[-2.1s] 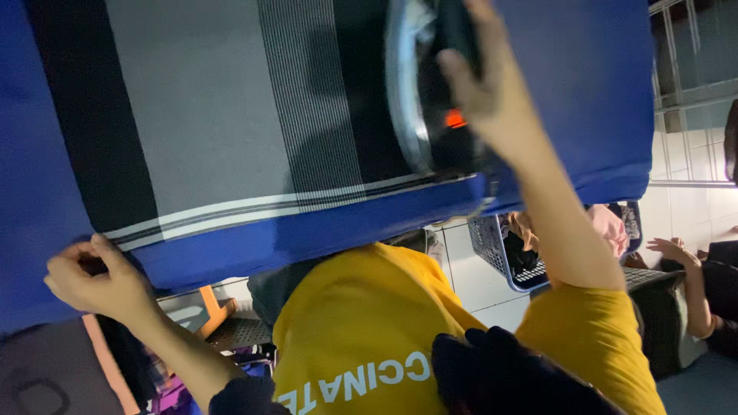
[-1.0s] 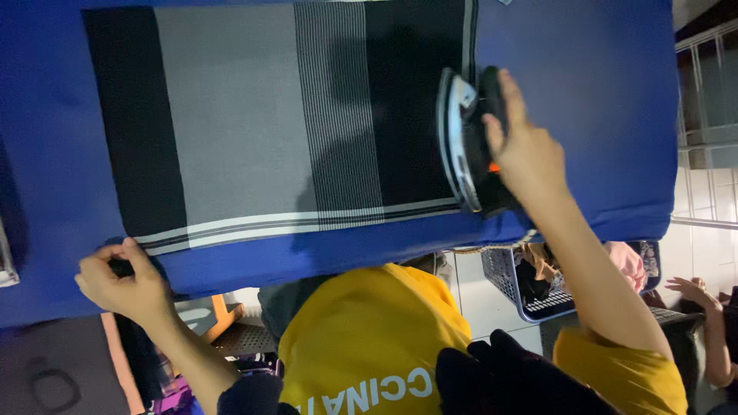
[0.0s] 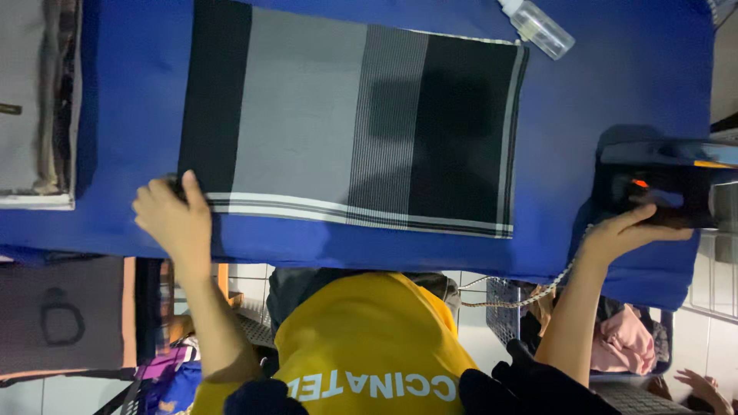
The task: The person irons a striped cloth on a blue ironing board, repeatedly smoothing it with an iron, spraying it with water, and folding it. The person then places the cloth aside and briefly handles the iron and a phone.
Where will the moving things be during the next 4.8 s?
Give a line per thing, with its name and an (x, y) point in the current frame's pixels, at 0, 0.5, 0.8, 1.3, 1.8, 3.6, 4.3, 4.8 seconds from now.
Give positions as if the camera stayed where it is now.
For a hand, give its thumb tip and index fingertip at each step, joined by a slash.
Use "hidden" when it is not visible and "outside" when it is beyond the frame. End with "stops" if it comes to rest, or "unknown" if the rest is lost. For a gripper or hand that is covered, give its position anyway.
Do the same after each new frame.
black and grey striped cloth: (353, 127) (354, 127) (374, 129) (425, 122) (425, 125) (347, 122) outside (397, 75)
left hand: (190, 180)/(174, 189) (194, 167)/(172, 172) (231, 120)/(213, 121) (473, 174)/(476, 163) (489, 193)/(482, 186) (348, 204)/(345, 195) outside (280, 145)/(283, 126)
right hand: (654, 202)/(701, 222) (640, 230)/(663, 243) (550, 227)/(567, 229) (505, 212)/(522, 202) (503, 164)/(472, 170) (357, 34)/(366, 19) unknown

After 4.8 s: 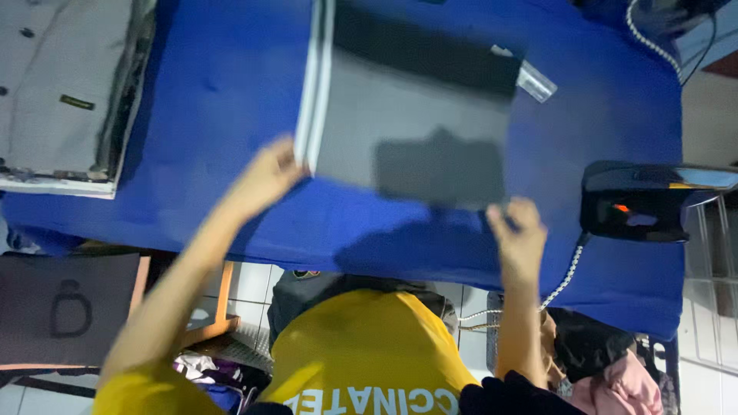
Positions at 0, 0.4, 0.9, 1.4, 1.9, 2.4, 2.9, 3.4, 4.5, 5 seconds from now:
black and grey striped cloth: (409, 110) (407, 156) (417, 160) (421, 151) (415, 154) (409, 158) (414, 158) (412, 158) (405, 154) (408, 152)
left hand: (306, 160)/(309, 146) (314, 145)/(308, 138) (361, 144)/(361, 131) (343, 102)/(338, 90) (351, 91)/(337, 67) (343, 126)/(317, 89) (314, 192)/(306, 171) (393, 174)/(396, 142) (331, 89)/(324, 88) (345, 120)/(326, 122)
right hand: (489, 206)/(497, 204) (498, 198)/(504, 190) (462, 151)/(484, 109) (506, 125)/(524, 105) (489, 125)/(526, 105) (490, 147)/(530, 124) (474, 229)/(501, 210) (409, 195)/(432, 161) (463, 138)/(489, 112) (487, 167)/(499, 173)

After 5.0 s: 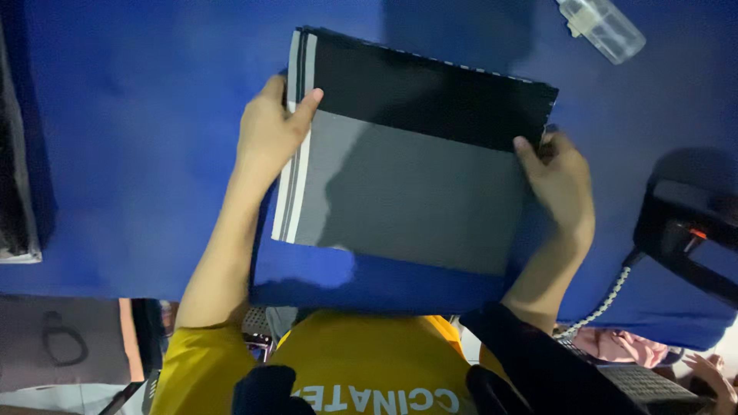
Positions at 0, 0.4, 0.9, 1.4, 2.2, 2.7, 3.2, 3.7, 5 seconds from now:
black and grey striped cloth: (409, 153) (392, 140) stops
small clear spray bottle: (602, 25) (602, 25) outside (428, 256) (423, 223) (430, 256) (445, 272) (382, 189) (426, 151)
left hand: (318, 94)/(293, 94) (279, 84)/(261, 84) (274, 56)/(261, 39) (281, 42)/(269, 25) (296, 38)/(277, 8) (294, 42)/(277, 13) (289, 42)/(274, 16) (291, 41)/(275, 15) (283, 38)/(274, 13)
right hand: (519, 140)/(536, 146) (511, 112)/(548, 95) (573, 7)/outside (471, 217)/(450, 153) (418, 199)/(460, 145) (435, 232)/(483, 214) (438, 234)/(495, 248) (378, 192)/(385, 143) (424, 144)/(433, 85)

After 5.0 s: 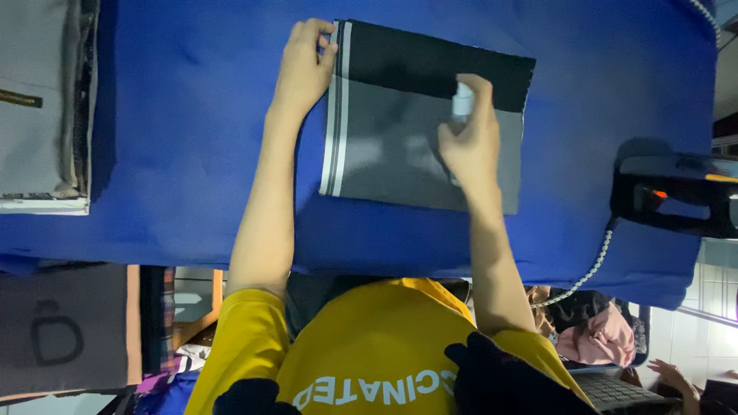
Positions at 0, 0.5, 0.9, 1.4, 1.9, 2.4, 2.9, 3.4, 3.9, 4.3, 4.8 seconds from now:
black and grey striped cloth: (427, 119) (427, 119) (427, 119) (427, 119) (427, 119) (427, 119) (427, 119) (427, 119) (427, 119) (427, 117) (467, 214)
small clear spray bottle: (460, 124) (531, 175) (530, 222) (439, 227) (430, 227) (514, 210) (521, 185) (570, 191) (577, 192) stops
left hand: (333, 46)/(329, 27) (330, 48)/(328, 30) (327, 49)/(325, 32) (325, 49)/(322, 33) (329, 49)/(327, 33) (327, 50)/(325, 34) (328, 51)/(325, 33) (336, 53)/(341, 35) (324, 195)/(336, 161) (320, 173)/(331, 150) (296, 169)/(273, 141)
right hand: (451, 127)/(465, 77) (523, 167)/(555, 130) (512, 226)/(539, 194) (429, 230)/(443, 200) (417, 224)/(429, 197) (496, 207)/(526, 178) (507, 176)/(552, 157) (557, 197)/(632, 205) (475, 212)/(483, 174) (507, 196)/(500, 168) (587, 188)/(643, 173)

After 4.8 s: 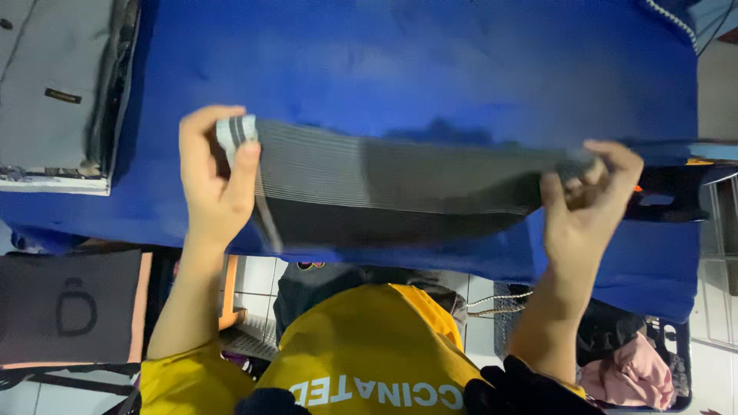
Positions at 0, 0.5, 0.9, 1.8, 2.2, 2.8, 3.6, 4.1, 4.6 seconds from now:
black and grey striped cloth: (404, 184) (374, 149) (373, 148) (373, 148) (373, 148) (373, 148) (373, 148) (372, 155) (370, 158)
small clear spray bottle: (543, 184) (543, 184) (543, 184) (367, 211) (356, 198) (350, 145) (462, 161) (462, 202) (508, 235)
left hand: (254, 143)/(235, 120) (323, 134)/(309, 101) (294, 208)/(288, 180) (284, 198)/(282, 181) (293, 183)/(290, 163) (300, 168)/(293, 144) (316, 168)/(314, 146) (391, 168)/(381, 132) (466, 232)/(459, 184)
right hand: (541, 174)/(587, 153) (416, 151)/(429, 108) (522, 211)/(562, 200) (366, 222)/(359, 186) (342, 202)/(338, 155) (356, 156)/(337, 121) (456, 172)/(454, 136) (454, 214)/(457, 179) (496, 240)/(509, 207)

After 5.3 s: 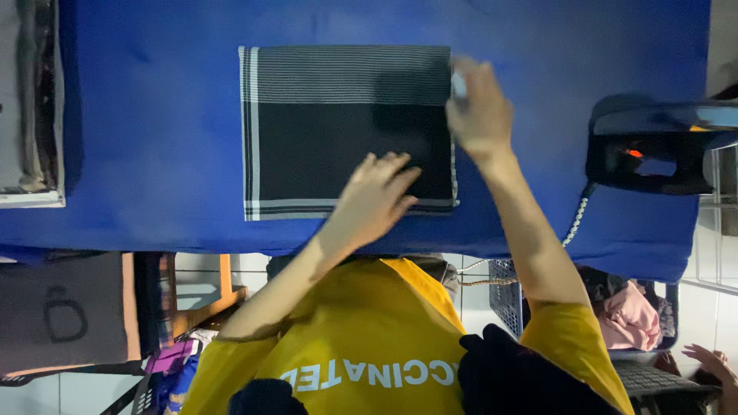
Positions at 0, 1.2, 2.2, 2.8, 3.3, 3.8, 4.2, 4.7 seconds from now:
black and grey striped cloth: (348, 133) outside (379, 107) stops
black electric iron: (654, 149) (654, 149) (654, 149) (685, 119) (407, 95) (358, 67) (360, 32) (351, 78)
small clear spray bottle: (460, 90) hidden outside stops
left hand: (413, 198)/(414, 166) outside (313, 81)/(312, 50) (278, 112)/(261, 87) (289, 175)/(275, 174) (285, 179)/(277, 179) (284, 177)/(276, 179) (282, 183)/(277, 187)
right hand: (458, 93)/(462, 53) outside (409, 153)/(413, 122) (682, 131)/(717, 138) (395, 105)/(414, 63) (329, 67)/(364, 35) (325, 23)/outside (332, 84)/(365, 49)

